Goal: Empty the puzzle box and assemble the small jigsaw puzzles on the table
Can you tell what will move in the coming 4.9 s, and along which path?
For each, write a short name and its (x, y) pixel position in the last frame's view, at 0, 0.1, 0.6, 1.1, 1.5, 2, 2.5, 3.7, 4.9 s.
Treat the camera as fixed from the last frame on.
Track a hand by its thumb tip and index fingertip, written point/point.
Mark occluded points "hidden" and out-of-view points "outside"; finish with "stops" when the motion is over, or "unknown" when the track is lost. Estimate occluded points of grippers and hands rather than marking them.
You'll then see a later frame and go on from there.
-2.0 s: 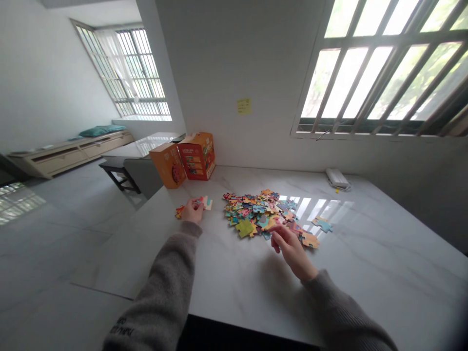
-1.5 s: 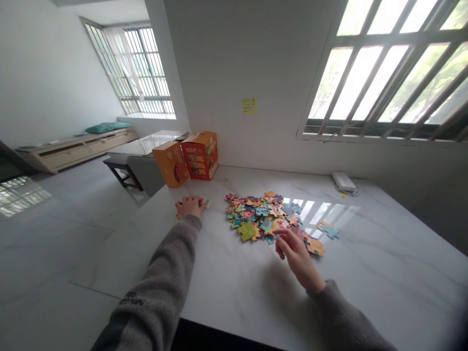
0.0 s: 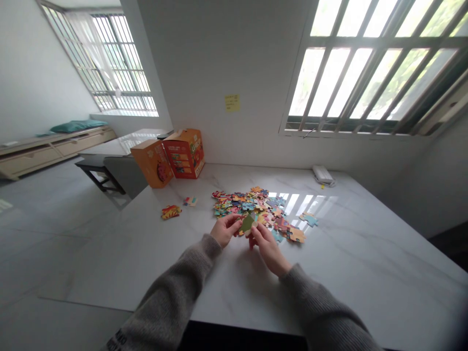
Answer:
olive green puzzle piece: (247, 223) (245, 227) (229, 208) (189, 197) (188, 198) (188, 198) (188, 198) (188, 198) hidden
green patterned puzzle piece: hidden hidden hidden hidden hidden hidden (230, 217) (244, 219) (188, 197)
left hand: (245, 222)/(245, 220) (245, 221)/(247, 219) (224, 211)/(225, 201) (187, 196)/(184, 195) (197, 198)/(197, 194) (220, 222)/(222, 218) (224, 211)/(222, 213) (232, 214)/(234, 212) (182, 196)/(182, 196)
right hand: (253, 226)/(251, 232) (251, 227)/(253, 233) (254, 226)/(252, 227) (252, 228)/(251, 227) (253, 229)/(250, 226) (251, 230)/(246, 228) (241, 222)/(238, 216) (247, 224)/(251, 237) (246, 229)/(240, 228)

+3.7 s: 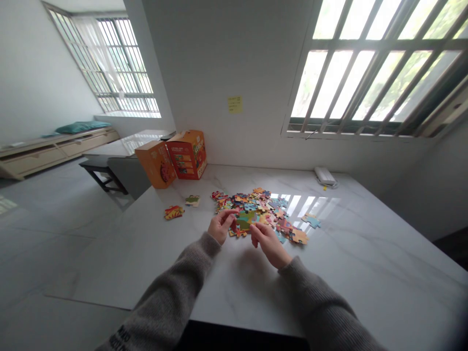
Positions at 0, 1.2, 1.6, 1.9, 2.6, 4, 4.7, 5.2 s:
green patterned puzzle piece: (247, 219) (191, 197) stops
left hand: (236, 215)/(238, 213) (185, 196)/(185, 196) (202, 199)/(202, 194) (239, 224)/(238, 220) (230, 229)/(233, 224) (241, 225)/(244, 224) stops
right hand: (251, 225)/(254, 238) (249, 230)/(243, 229) (260, 223)/(254, 221) (250, 230)/(245, 226) (253, 229)/(249, 226) (309, 208)/(307, 207) (315, 207)/(317, 204) (305, 221)/(302, 216)

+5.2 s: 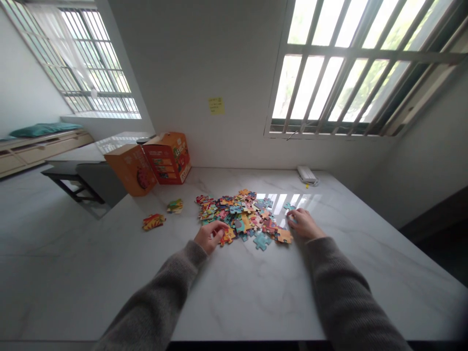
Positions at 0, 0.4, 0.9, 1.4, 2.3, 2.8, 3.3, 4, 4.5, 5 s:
pale orange puzzle piece: (284, 236) (283, 235) (268, 231) hidden hidden hidden hidden hidden hidden hidden
dark blue puzzle piece: hidden hidden hidden hidden (235, 229) (283, 208) (289, 207) stops
left hand: (224, 231)/(228, 230) (225, 232)/(229, 231) (228, 234)/(232, 233) (232, 234)/(235, 233) (229, 222)/(227, 229) (232, 229)/(234, 229) (235, 234)/(238, 235) (221, 225)/(225, 226) (201, 201)/(198, 199) (202, 195)/(201, 195)
right hand: (289, 220)/(287, 215) (279, 243)/(276, 230) (266, 235)/(266, 231) (273, 220)/(275, 224) (250, 232)/(245, 228) (288, 204)/(288, 213) (295, 204)/(298, 208) (289, 207)/(290, 204) (254, 223)/(249, 213) (249, 226)/(243, 218)

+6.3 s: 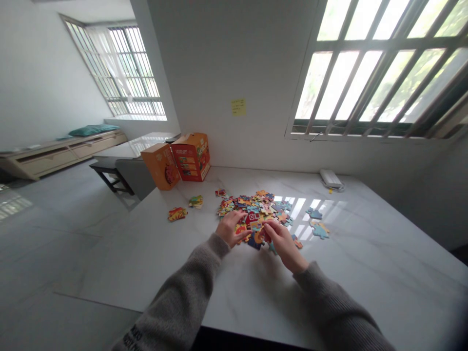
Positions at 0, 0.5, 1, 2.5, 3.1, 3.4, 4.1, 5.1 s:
red and white puzzle piece: (251, 218) (167, 210) (173, 211) (178, 213) stops
yellow and red-orange puzzle piece: (241, 230) (241, 230) (241, 230) (253, 225) (257, 226) (257, 226) (298, 216) (321, 231)
left hand: (251, 231)/(248, 215) (174, 215)/(165, 210) (179, 216)/(176, 208) (250, 224)/(247, 221) (250, 225)/(249, 222) (248, 234)/(247, 210) (248, 233)/(253, 220) (248, 244)/(249, 232)
right hand: (264, 225)/(260, 228) (263, 228)/(257, 228) (262, 228)/(256, 227) (261, 226)/(261, 241) (265, 225)/(267, 232) (265, 224)/(268, 233) (307, 217)/(305, 226) (256, 242)/(257, 230)

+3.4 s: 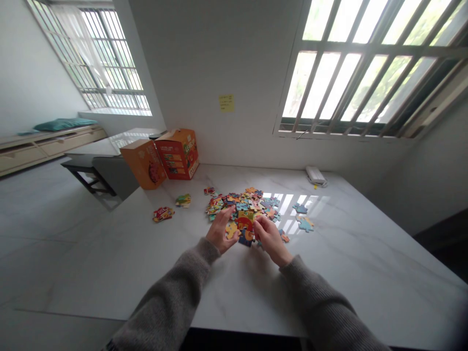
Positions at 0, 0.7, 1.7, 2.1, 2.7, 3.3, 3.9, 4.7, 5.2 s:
yellow and red-orange puzzle piece: (246, 222) (286, 211) (306, 224) stops
navy and orange puzzle piece: (246, 238) (246, 238) (246, 237) (248, 229) (250, 229) (300, 206) stops
dark red and purple puzzle piece: hidden hidden hidden hidden hidden (269, 230) (269, 229) (248, 224) (248, 226)
left hand: (237, 231)/(235, 207) (237, 230)/(242, 217) (238, 241)/(238, 229) (243, 239)/(243, 222) (245, 235)/(246, 223) (243, 237)/(248, 234) (236, 233)/(240, 226) (249, 235)/(247, 216) (243, 228)/(245, 214)
right hand: (253, 220)/(256, 229) (294, 211)/(292, 220) (245, 238)/(246, 226) (252, 226)/(255, 230) (256, 228)/(256, 234) (304, 205)/(308, 212) (264, 233)/(269, 223) (255, 223)/(259, 229) (256, 224)/(254, 222)

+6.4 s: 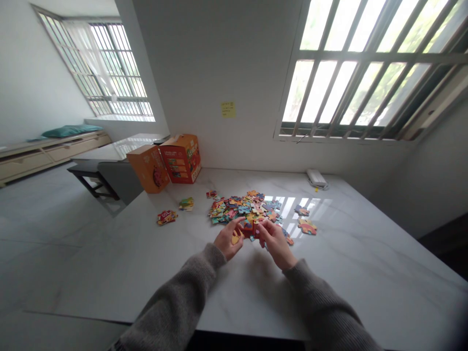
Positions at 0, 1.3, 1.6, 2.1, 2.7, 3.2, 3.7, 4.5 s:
dark red and purple puzzle piece: (249, 229) (249, 222) (249, 221) (244, 228) (209, 214) (238, 231) (306, 232) (327, 249)
left hand: (242, 237)/(246, 220) (239, 228)/(238, 212) (238, 225)/(239, 219) (243, 238)/(244, 220) (212, 222)/(209, 210) (237, 241)/(236, 225) (237, 241)/(243, 237) (235, 240)/(241, 237)
right hand: (259, 224)/(259, 232) (257, 226)/(257, 232) (257, 226)/(257, 232) (253, 229)/(256, 238) (254, 234)/(251, 233) (251, 234)/(249, 237) (308, 232)/(310, 244) (321, 244)/(330, 243)

